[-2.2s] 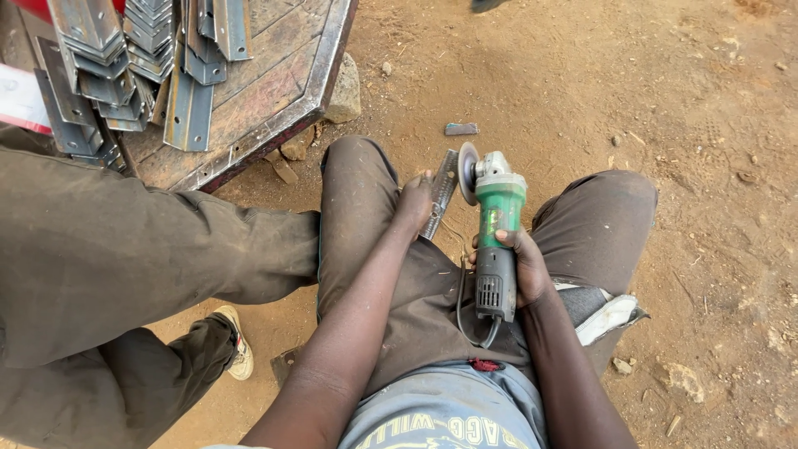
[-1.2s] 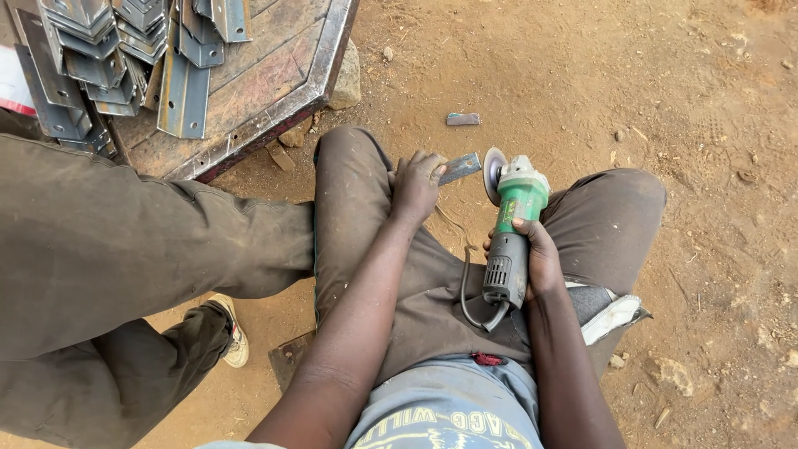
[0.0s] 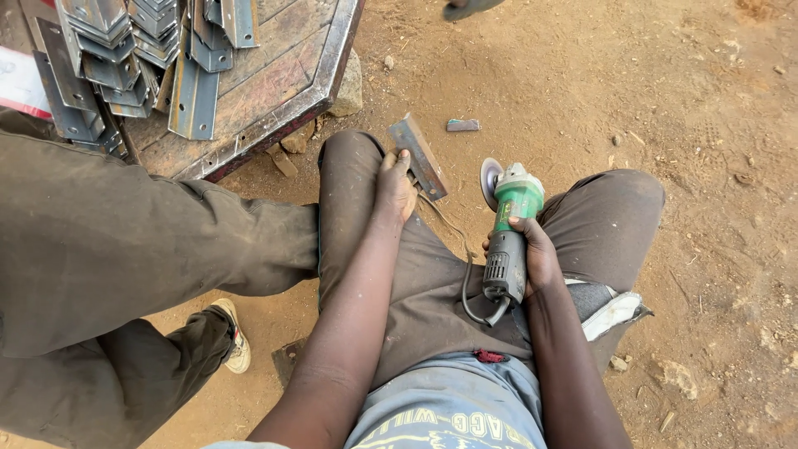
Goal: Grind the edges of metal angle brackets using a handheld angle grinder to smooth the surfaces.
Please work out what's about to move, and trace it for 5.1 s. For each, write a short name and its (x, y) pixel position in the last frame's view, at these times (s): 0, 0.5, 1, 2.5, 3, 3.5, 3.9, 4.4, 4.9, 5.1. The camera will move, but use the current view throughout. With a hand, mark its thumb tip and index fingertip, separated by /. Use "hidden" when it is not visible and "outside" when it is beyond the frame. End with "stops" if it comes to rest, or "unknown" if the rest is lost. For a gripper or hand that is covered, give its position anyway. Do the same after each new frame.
steel angle bracket: (419, 157) (419, 158) (369, 196) (461, 194) (461, 199) (460, 198) (460, 199) (459, 196) (448, 189) (448, 186)
left hand: (407, 149)/(408, 148) (422, 140)/(413, 146) (346, 199)/(329, 186) (447, 170)/(454, 190) (451, 176)/(456, 198) (452, 178)/(457, 200) (448, 177)/(455, 198) (448, 172)/(455, 190) (440, 164)/(445, 183) (450, 183)/(450, 189)
right hand: (505, 222)/(501, 226) (502, 227)/(509, 225) (497, 225)/(505, 225) (509, 224)/(520, 222) (496, 222)/(511, 218) (495, 223)/(511, 217) (494, 224)/(509, 218) (513, 222)/(522, 216) stops

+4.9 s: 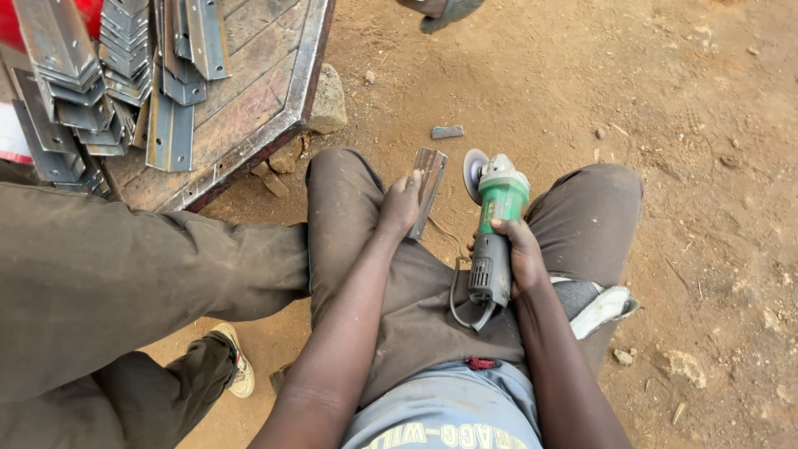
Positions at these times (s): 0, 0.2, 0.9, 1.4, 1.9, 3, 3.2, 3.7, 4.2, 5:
green angle grinder: (497, 220) (497, 219) (489, 220) (492, 220) (478, 221) (480, 221) (481, 214) (503, 212) (500, 217) (480, 222)
left hand: (414, 168)/(423, 186) (427, 186)/(427, 191) (430, 179)/(436, 190) (432, 181)/(437, 192) (422, 168)/(429, 193) (422, 166)/(430, 203) (425, 164)/(432, 203) (427, 175)/(429, 194) (395, 165)/(410, 174) (405, 171)/(415, 189)
right hand: (488, 224)/(491, 219) (486, 220)/(494, 215) (469, 222)/(487, 219) (473, 218)/(491, 219) (458, 229)/(483, 223) (459, 230)/(487, 218) (454, 224)/(484, 212) (487, 210)/(504, 209) (503, 223)/(483, 219) (495, 230)/(457, 217)

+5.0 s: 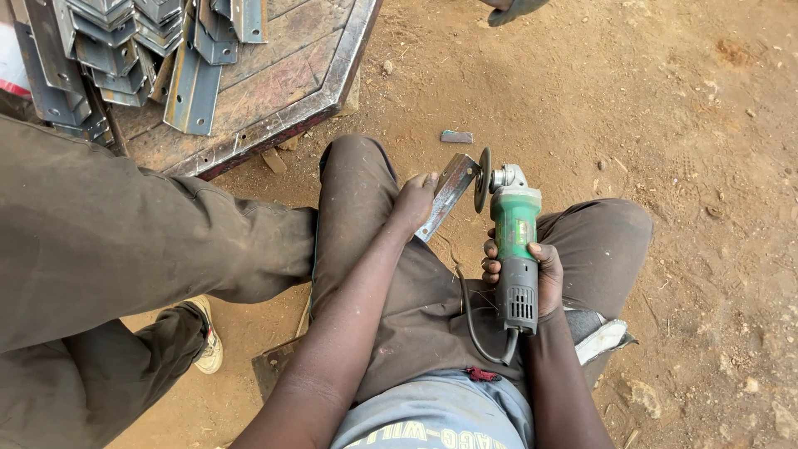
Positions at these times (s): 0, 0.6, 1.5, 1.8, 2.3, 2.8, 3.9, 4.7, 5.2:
steel angle bracket: (446, 197) (443, 194) (447, 178) (450, 194) (444, 188) (449, 197) (452, 188) (460, 206) (465, 219)
left hand: (435, 173)/(441, 193) (429, 172)/(437, 191) (460, 178)/(441, 168) (457, 180)/(461, 186) (425, 160)/(436, 192) (437, 174)/(437, 193) (435, 171)/(437, 191) (451, 183)/(451, 200) (464, 199)/(460, 215)
right hand: (532, 250)/(490, 231) (511, 252)/(481, 241) (526, 240)/(507, 241) (523, 240)/(508, 240) (522, 239)/(505, 239) (512, 242)/(487, 246) (492, 237)/(507, 232) (490, 237)/(511, 235) (490, 237)/(515, 232)

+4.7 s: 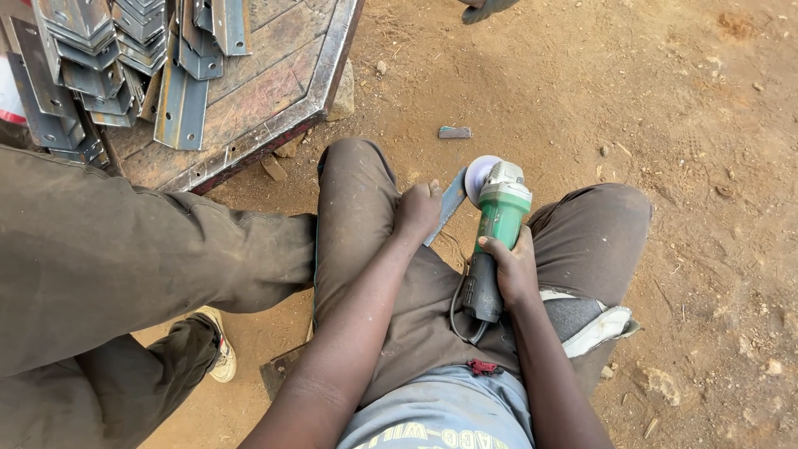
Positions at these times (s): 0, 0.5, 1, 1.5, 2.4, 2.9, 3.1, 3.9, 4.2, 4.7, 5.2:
green angle grinder: (496, 232) (504, 228) (497, 233) (517, 232) (517, 245) (515, 242) (512, 241) (500, 252) (502, 250) (499, 236) (498, 228)
steel angle bracket: (448, 206) (454, 219) (446, 217) (445, 196) (437, 184) (436, 184) (433, 179) (289, 83) (213, 46) outside outside
left hand: (436, 184)/(439, 201) (451, 198)/(450, 215) (442, 191)/(438, 210) (443, 176)/(448, 191) (440, 155)/(431, 185) (437, 157)/(432, 186) (427, 149)/(429, 177) (251, 84)/(255, 100) outside (305, 9)/(293, 24) outside
right hand: (474, 237)/(497, 233) (472, 237)/(499, 229) (479, 239)/(504, 232) (500, 235)/(515, 231) (518, 250)/(518, 242) (516, 250)/(514, 240) (513, 246)/(511, 241) (505, 242)/(481, 249) (505, 241)/(483, 252) (501, 231)/(482, 242) (496, 224)/(481, 236)

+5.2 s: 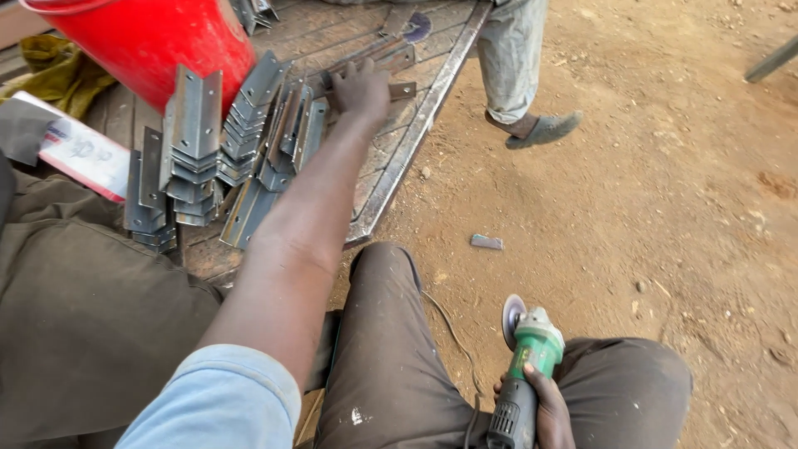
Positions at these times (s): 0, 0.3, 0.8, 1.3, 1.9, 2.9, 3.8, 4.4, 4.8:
green angle grinder: (527, 370) (534, 376) (541, 382) (529, 381) (522, 378) (532, 379) (529, 380) (538, 378) (543, 378)
steel angle bracket: (375, 94) (410, 97) (473, 330) (470, 342) (468, 339) (470, 328) (480, 342) (486, 334) (481, 330)
left hand: (378, 70)/(369, 55) (417, 96)/(391, 65) (460, 297)/(469, 305) (472, 312)/(473, 328) (465, 308)/(470, 321) (469, 311)/(476, 319) (482, 333)/(480, 338) (482, 335)/(478, 337) (475, 333)/(474, 334)
right hand: (526, 366)/(509, 374) (534, 364)/(515, 375) (531, 373)/(542, 378) (510, 374)/(526, 374) (494, 372)/(519, 372) (513, 372)/(532, 373) (498, 370)/(525, 375) (512, 370)/(531, 370) (529, 375)/(539, 372)

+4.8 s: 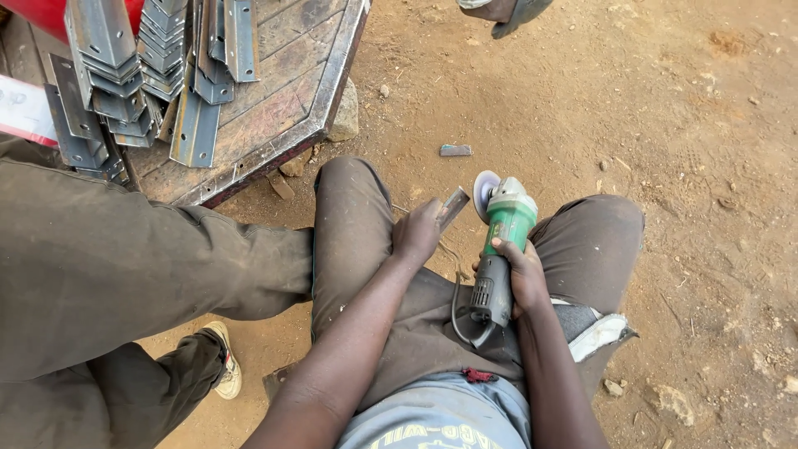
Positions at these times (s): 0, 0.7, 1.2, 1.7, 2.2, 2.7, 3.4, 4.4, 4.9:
green angle grinder: (504, 242) (503, 244) (500, 243) (494, 244) (505, 241) (506, 244) (498, 248) (489, 248) (487, 250)
steel angle bracket: (445, 216) (443, 216) (441, 209) (439, 214) (433, 204) (418, 202) (433, 208) (436, 220) (435, 208)
left hand: (439, 219)/(439, 220) (444, 212)/(438, 220) (437, 201)/(436, 214) (437, 209)/(439, 218) (435, 181)/(439, 184) (413, 185)/(421, 185) (413, 183)/(424, 206) (428, 195)/(429, 209) (418, 189)/(427, 207)
right hand: (490, 240)/(501, 239) (494, 244)/(503, 244) (479, 240)/(496, 241) (475, 244)/(503, 243) (488, 233)/(505, 239) (493, 239)/(510, 243) (489, 246)/(496, 245) (484, 252)/(489, 246) (480, 254)/(484, 246)

